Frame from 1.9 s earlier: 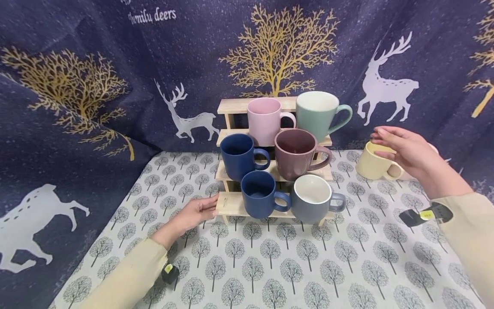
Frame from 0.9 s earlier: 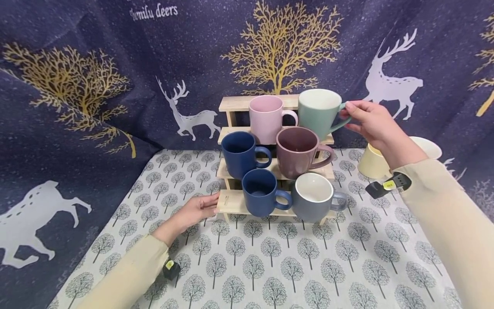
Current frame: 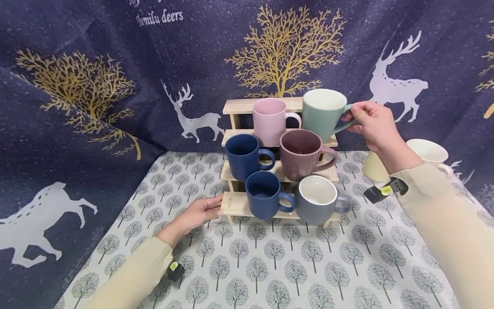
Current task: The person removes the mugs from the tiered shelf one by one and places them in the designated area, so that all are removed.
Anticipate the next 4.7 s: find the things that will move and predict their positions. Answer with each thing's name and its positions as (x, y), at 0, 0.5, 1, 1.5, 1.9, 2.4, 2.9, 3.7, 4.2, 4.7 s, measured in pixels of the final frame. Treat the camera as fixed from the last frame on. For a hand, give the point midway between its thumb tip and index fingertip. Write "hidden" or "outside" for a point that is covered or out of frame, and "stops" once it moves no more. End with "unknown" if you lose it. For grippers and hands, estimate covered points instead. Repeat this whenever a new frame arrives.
green mug with white interior: (323, 112) (328, 106) (350, 109) (358, 120) (365, 129) (356, 146) (355, 151) (352, 157) stops
right hand: (350, 106) (357, 99) (382, 106) unknown

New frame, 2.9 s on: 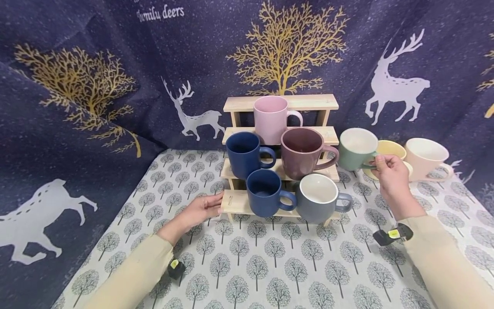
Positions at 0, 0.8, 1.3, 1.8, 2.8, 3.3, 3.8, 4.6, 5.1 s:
green mug with white interior: (357, 149) (353, 156) stops
right hand: (379, 156) (372, 161) (371, 163) (372, 162) (370, 162) (387, 148) (343, 127) (294, 112) (291, 114)

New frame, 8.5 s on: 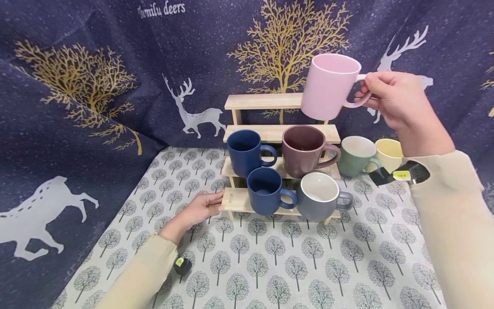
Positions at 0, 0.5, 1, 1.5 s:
pink mug: (330, 87) (366, 97) (391, 114) (404, 133)
right hand: (362, 79) (402, 93) (433, 116) (445, 137)

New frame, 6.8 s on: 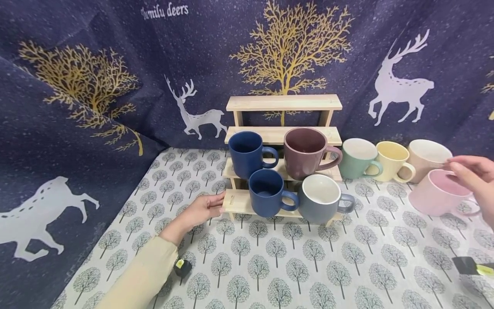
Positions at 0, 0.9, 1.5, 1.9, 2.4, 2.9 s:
right hand: (448, 162) (354, 150) (331, 152) stops

